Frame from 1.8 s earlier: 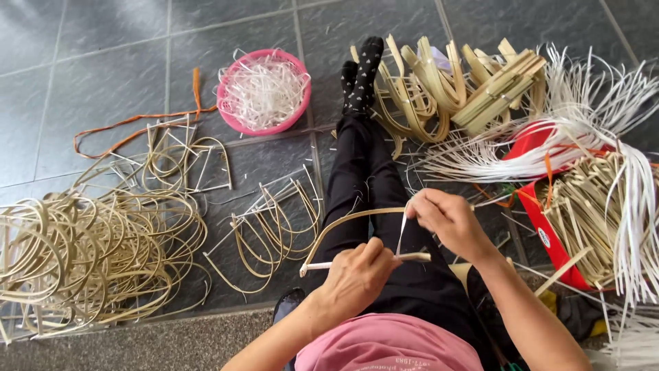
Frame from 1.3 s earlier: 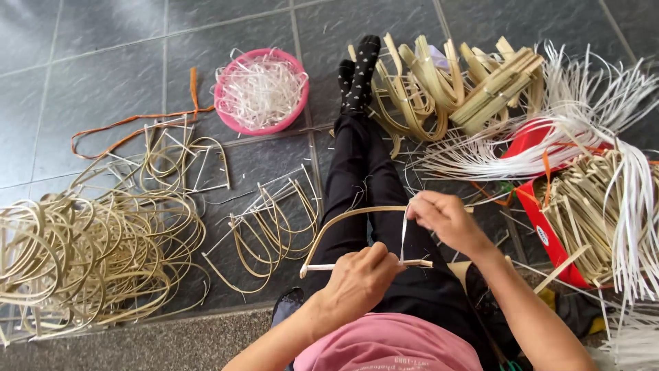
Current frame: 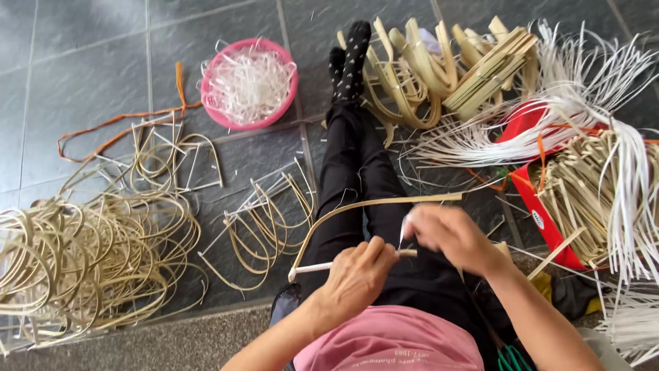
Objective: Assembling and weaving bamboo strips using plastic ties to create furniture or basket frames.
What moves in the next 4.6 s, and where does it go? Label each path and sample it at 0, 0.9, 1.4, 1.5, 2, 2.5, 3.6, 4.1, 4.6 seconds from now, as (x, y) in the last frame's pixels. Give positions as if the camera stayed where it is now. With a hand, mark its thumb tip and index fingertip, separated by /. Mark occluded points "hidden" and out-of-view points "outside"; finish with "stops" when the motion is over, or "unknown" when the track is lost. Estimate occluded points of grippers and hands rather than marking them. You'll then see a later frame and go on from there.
curved bamboo frame with white-wrapped crossbar: (338, 210) (334, 209) (332, 206) (340, 209) (337, 207) (342, 205) (262, 278) (252, 285) (247, 289)
white plastic binding strip: (403, 230) (406, 245) (392, 285) (403, 283) (431, 290) (451, 253) (431, 305) (430, 301) (420, 237)
left hand: (383, 263)/(391, 252) (379, 266)/(389, 247) (378, 258)/(381, 251) (380, 259)/(380, 255) (392, 263)/(400, 260) (391, 175)/(385, 156) (368, 251)/(373, 241) (400, 289)/(381, 256) (387, 283)/(379, 268)
right hand: (417, 218)/(410, 238) (418, 252)/(411, 264) (402, 311)/(414, 331) (414, 293)/(410, 294) (402, 261)/(395, 252) (424, 253)/(422, 245) (397, 264)/(397, 259) (396, 262)/(394, 255) (388, 259)/(384, 256)

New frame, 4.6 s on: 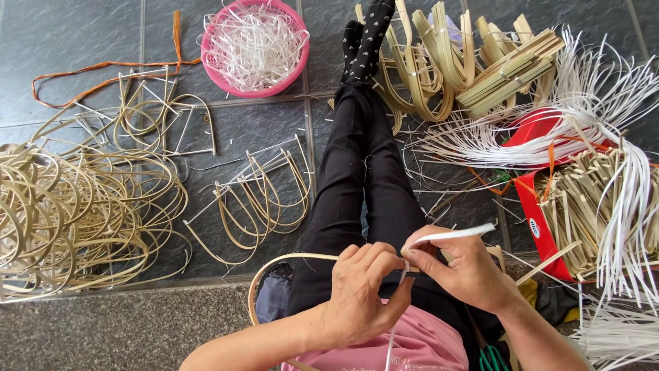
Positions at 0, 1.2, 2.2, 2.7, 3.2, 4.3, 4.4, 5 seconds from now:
curved bamboo frame with white-wrapped crossbar: (257, 276) (251, 284) (247, 287) (249, 285) (248, 287) (275, 288) stops
white plastic binding strip: (445, 236) (439, 298) (414, 268) (408, 269) (408, 249) (396, 225) (405, 235) (406, 230)
left hand: (408, 282)/(402, 266) (394, 280)/(402, 269) (381, 277)/(401, 264) (379, 284)/(402, 267) (386, 285)/(402, 268) (384, 230)/(394, 219) stops
right hand: (409, 256)/(404, 253) (420, 287)/(429, 296) (421, 275)/(418, 279) (420, 276)/(410, 285) (423, 233)/(418, 248) (403, 232)/(401, 223) (413, 233)/(408, 226) (408, 239)/(410, 239)

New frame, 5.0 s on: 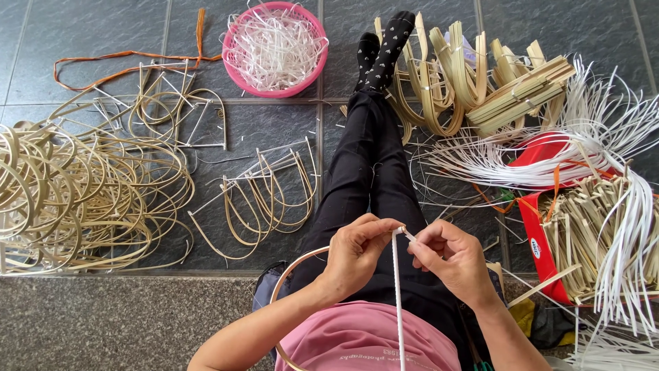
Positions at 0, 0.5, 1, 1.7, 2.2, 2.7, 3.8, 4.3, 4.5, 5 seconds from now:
curved bamboo frame with white-wrapped crossbar: (278, 283) (273, 284) (270, 285) (399, 295) (388, 305) (386, 314) (397, 329) (398, 331) (399, 335) (351, 273)
white plastic binding strip: (412, 237) (412, 238) (408, 243) (402, 238) (404, 250) (407, 262) (407, 277) (403, 282) (401, 283) (393, 192)
left hand: (392, 233)/(400, 225) (395, 238)/(404, 230) (396, 248)/(407, 239) (399, 249)/(408, 245) (400, 259)/(414, 254) (402, 273)/(417, 268) (401, 293)/(419, 287) (398, 285)/(402, 292) (403, 292)/(410, 295) (383, 206)/(393, 199)
right hand: (414, 246)/(416, 246) (415, 246)/(419, 245) (409, 253)/(418, 241) (418, 239)/(423, 219) (412, 261)/(426, 257) (420, 280)/(425, 270) (397, 265)/(400, 257) (408, 279)/(410, 271) (404, 279)/(415, 280) (435, 173)/(423, 180)

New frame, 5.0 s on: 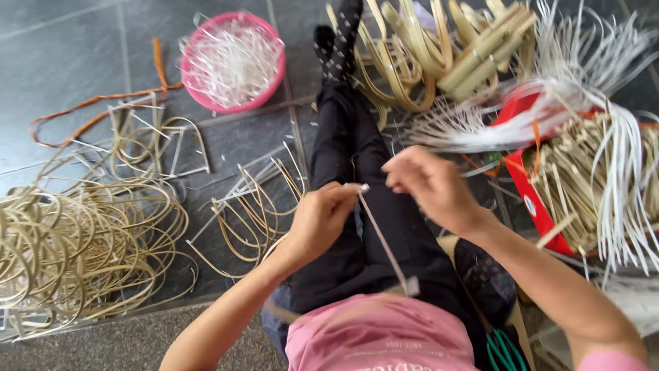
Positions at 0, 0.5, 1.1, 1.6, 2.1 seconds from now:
curved bamboo frame with white-wrapped crossbar: (335, 278) (329, 166) (350, 183) (313, 194) (369, 173)
green-handled scissors: (499, 342) (499, 342) (499, 342) (499, 342) (512, 347)
left hand: (356, 205)/(365, 195) (352, 197)/(362, 178) (337, 218)/(348, 210) (297, 183)/(300, 170) (348, 202)/(344, 190)
right hand: (398, 164)/(389, 171) (367, 196)/(375, 199) (350, 236)/(370, 242) (524, 282)/(528, 283) (501, 365)/(522, 355)

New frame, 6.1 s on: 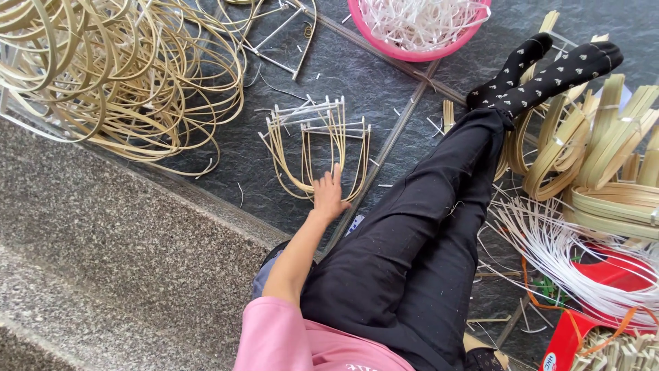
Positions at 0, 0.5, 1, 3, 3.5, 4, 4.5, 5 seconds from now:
bunch of U-shaped bamboo frames: (323, 155) (324, 168) (351, 166) hidden hidden hidden (264, 222) (237, 256)
left hand: (347, 199)/(336, 164) (334, 207)/(348, 184) (371, 177)/(347, 129) unknown

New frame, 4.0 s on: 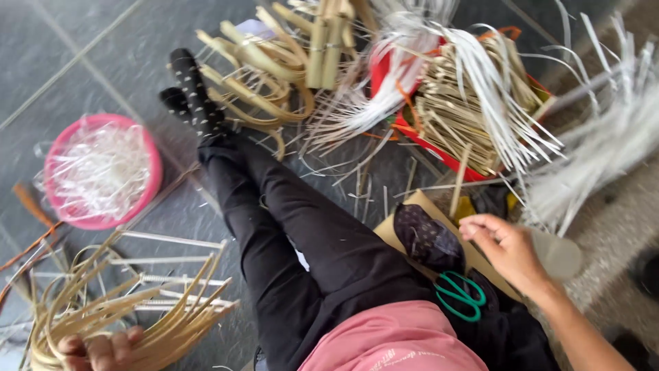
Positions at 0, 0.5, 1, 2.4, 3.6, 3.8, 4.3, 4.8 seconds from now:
bunch of U-shaped bamboo frames: hidden outside outside (48, 287) (83, 239) (73, 233) (59, 273) (69, 273)
pink basket of white plastic ties: (102, 171) (102, 171) (102, 171) (52, 177) outside outside (44, 161) (87, 164)
short white plastic tie: hidden hidden hidden hidden (279, 94) (254, 80) hidden hidden
right hand: (469, 230)/(462, 221) (320, 307)/(315, 299) (317, 307)/(314, 299) (164, 199)/(157, 197) (283, 104)/(281, 101) (269, 81)/(264, 80) (148, 172)/(142, 168) (119, 163)/(108, 160)

